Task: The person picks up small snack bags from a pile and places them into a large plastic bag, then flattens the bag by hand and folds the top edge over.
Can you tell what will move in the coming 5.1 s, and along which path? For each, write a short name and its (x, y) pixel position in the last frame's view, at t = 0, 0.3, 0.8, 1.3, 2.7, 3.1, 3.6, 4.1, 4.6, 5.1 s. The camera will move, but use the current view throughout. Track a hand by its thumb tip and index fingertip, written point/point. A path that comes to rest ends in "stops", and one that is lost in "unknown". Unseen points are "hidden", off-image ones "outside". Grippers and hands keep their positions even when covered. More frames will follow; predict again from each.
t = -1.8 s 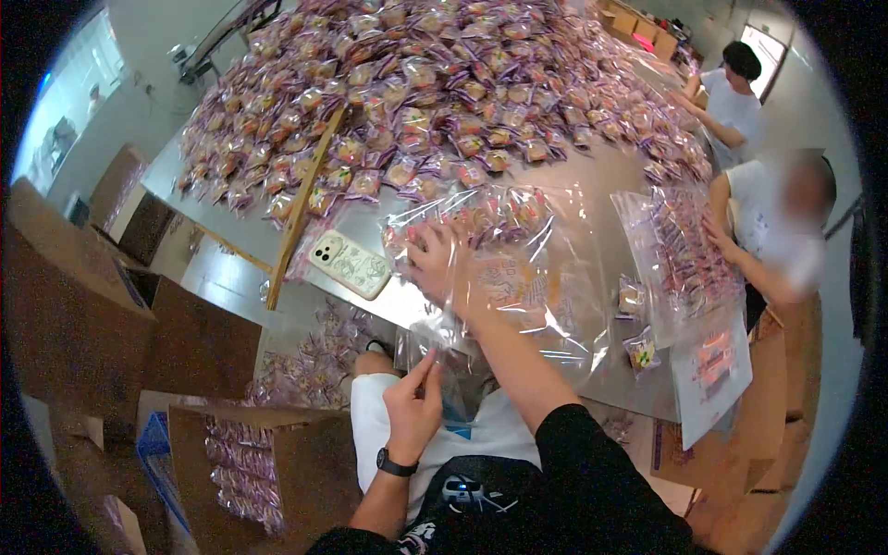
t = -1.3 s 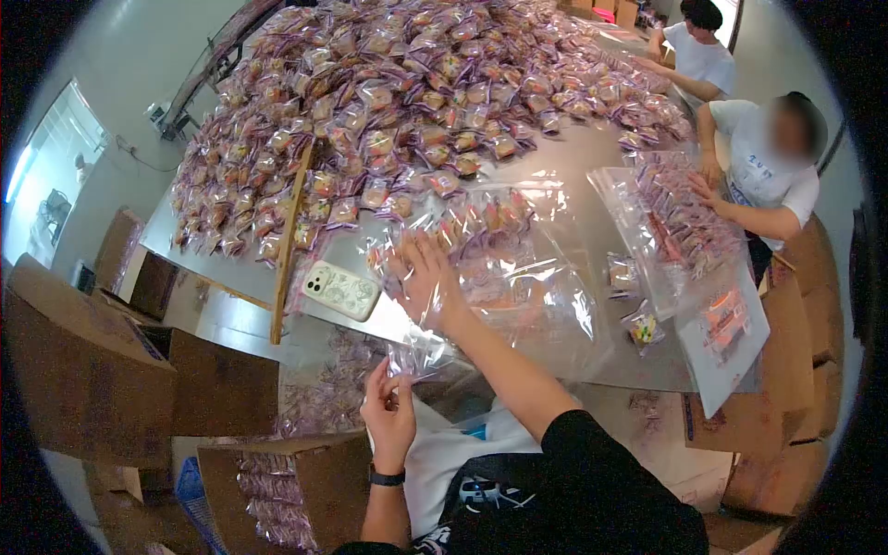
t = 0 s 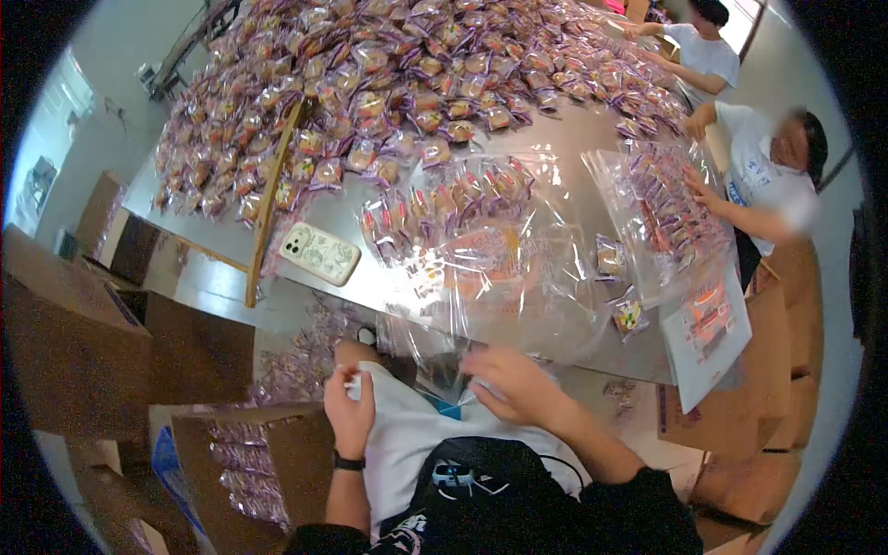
large clear plastic bag: (483, 261) (483, 261) (483, 261) (483, 261) (483, 261) (483, 261) (472, 246) stops
bunch of purple-edged snack packets: hidden hidden (409, 161) (412, 154) (577, 117) (621, 321) (488, 395) (498, 356) (459, 353) (461, 305)
left hand: (368, 381)/(349, 364) (380, 365)/(343, 339) (374, 338)/(353, 332) (369, 335)/(351, 335) (373, 336)/(352, 332) (352, 337)/(338, 323) (403, 309)/(402, 298) (395, 297)/(389, 289) (404, 329)/(406, 274) (407, 328)/(398, 273)
right hand: (477, 397)/(467, 371) (508, 270)/(517, 221) (373, 181)/(398, 125) (387, 162)/(397, 116) (553, 155)/(558, 124) (578, 370)/(600, 318) (481, 460)/(478, 386) (523, 418)/(489, 360) (466, 418)/(454, 335) (469, 349)/(467, 271)

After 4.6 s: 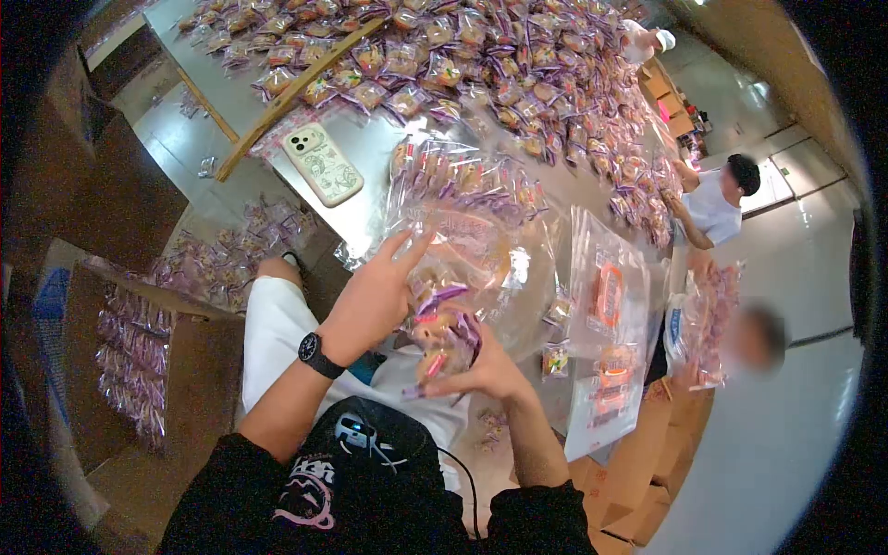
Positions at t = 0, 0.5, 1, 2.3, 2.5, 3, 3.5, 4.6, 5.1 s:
large clear plastic bag: (469, 239) (464, 237) (459, 239) (463, 245) (460, 248) (457, 256) (461, 260) (470, 270) (474, 283)
bunch of purple-edged snack packets: (444, 330) (452, 288) (457, 284) (461, 252) (453, 252) (455, 261) (452, 276) stops
left hand: (395, 284)/(425, 235) (404, 285)/(425, 231) (412, 300)/(430, 240) (433, 323)/(455, 271) (432, 323)/(446, 278) (423, 328)/(439, 278) (396, 284)/(374, 251) (400, 333)/(403, 319) (394, 336)/(396, 317)
right hand: (430, 393)/(435, 311) (436, 329)/(466, 260) (448, 313)/(488, 254) (450, 294)/(476, 240) (438, 276)/(450, 237) (450, 293)/(492, 254) (453, 347)/(499, 306) (557, 286)/(583, 276) (575, 319)/(581, 307)

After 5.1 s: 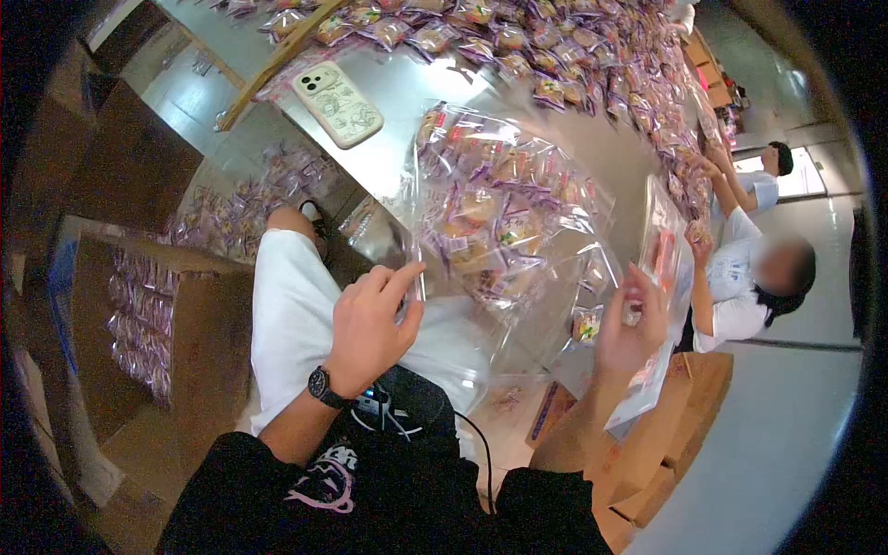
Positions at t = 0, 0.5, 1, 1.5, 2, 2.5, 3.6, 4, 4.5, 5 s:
large clear plastic bag: (506, 236) (497, 229) (510, 222) (513, 220) (515, 219) (508, 225) (500, 226) (504, 221) stops
bunch of purple-edged snack packets: (488, 239) (497, 233) (516, 221) (509, 220) (513, 221) (504, 225) (508, 232) (515, 242) (499, 213) (495, 202)
left hand: (412, 294)/(415, 272) (423, 268)/(427, 261) (431, 289)/(422, 282) (438, 306)/(432, 287) (447, 295)/(440, 285) (439, 300)/(435, 289) (441, 313)/(436, 292) (418, 299)/(414, 283) (311, 245)/(294, 227) (317, 227)/(306, 215)
right hand: (618, 287)/(626, 274) (473, 265)/(500, 217) (497, 245)/(538, 199) (515, 241)/(539, 213) (456, 233)/(475, 209) (447, 234)/(470, 198) (454, 249)/(485, 210) (492, 278)/(522, 243) (457, 228)/(490, 191) (433, 220)/(481, 185)

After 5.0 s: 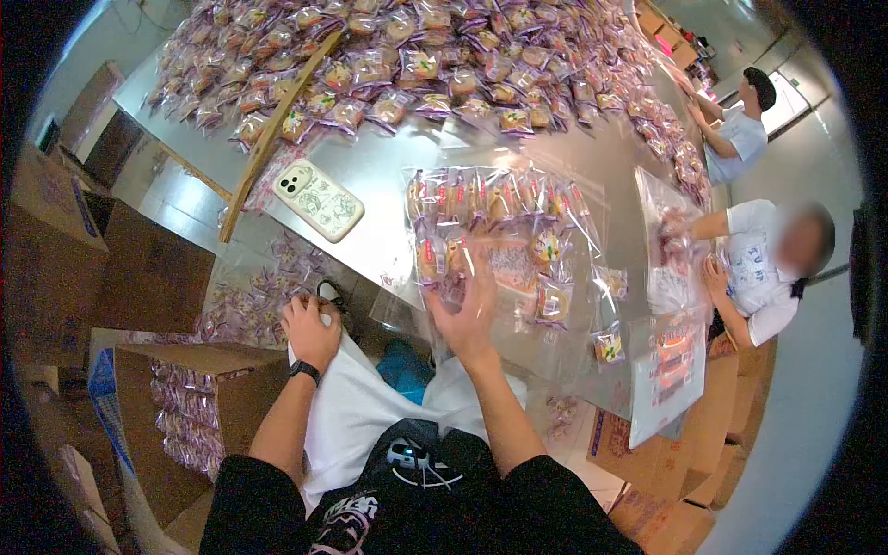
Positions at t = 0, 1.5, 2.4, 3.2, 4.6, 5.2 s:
right hand: (429, 291)/(464, 248) (492, 287)/(511, 262) (526, 266)/(559, 245) (499, 275)/(531, 257) (489, 279)/(510, 252) (497, 280)/(523, 246)

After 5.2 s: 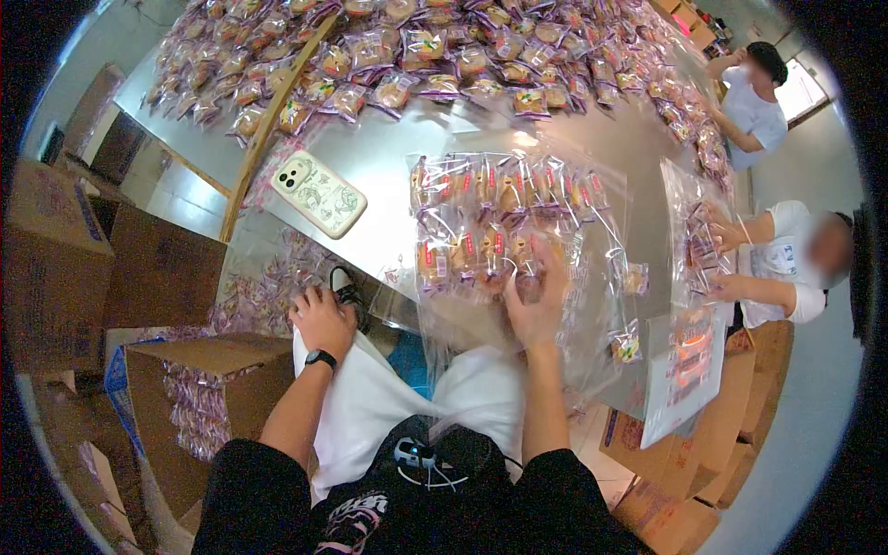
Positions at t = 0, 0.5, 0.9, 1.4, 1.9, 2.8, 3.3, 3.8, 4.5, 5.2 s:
bunch of purple-edged snack packets: hidden hidden (513, 97) (458, 83) (450, 83) (649, 297) (585, 409) (571, 408) (593, 400) (539, 440)
left hand: (344, 307)/(326, 295) (344, 308)/(326, 295) (332, 297)/(321, 293) (332, 285)/(322, 286) (341, 290)/(326, 288) (340, 324)/(333, 321) (544, 431)/(535, 382) (518, 420)/(502, 380) (508, 415)/(534, 389) (528, 415)/(545, 394)
right hand: (510, 277)/(537, 242) (649, 355)/(660, 345) (548, 103)/(574, 85) (419, 96)/(459, 42) (420, 93)/(441, 48) (602, 318)/(682, 255) (613, 453)/(605, 387) (579, 436)/(576, 392) (632, 403)/(602, 372) (592, 483)/(574, 405)

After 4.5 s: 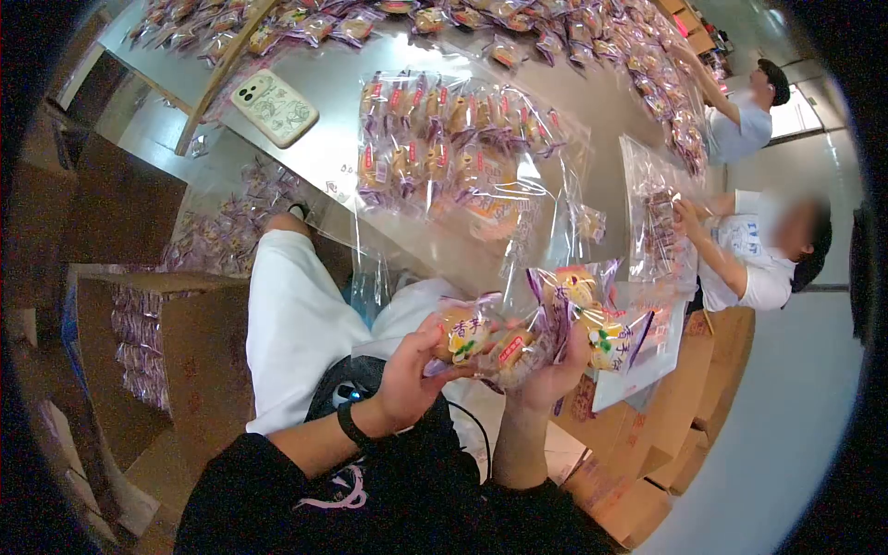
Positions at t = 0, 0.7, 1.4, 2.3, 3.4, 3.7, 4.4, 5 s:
bunch of purple-edged snack packets: (538, 330) (477, 370) (483, 336) (468, 334) (461, 341) (448, 328) (460, 329) (484, 329)
left hand: (439, 329)/(471, 308) (461, 330)/(483, 314) (434, 335)/(420, 269) (445, 386)/(434, 299) (455, 380)/(421, 298) (457, 355)/(429, 294) (467, 347)/(466, 318) (449, 334)/(467, 319)
right hand: (583, 332)/(549, 294) (536, 419)/(516, 329) (529, 381)/(585, 310) (529, 343)/(512, 306) (501, 405)/(537, 326) (518, 352)/(526, 302) (426, 384)/(491, 337) (471, 368)/(517, 341)

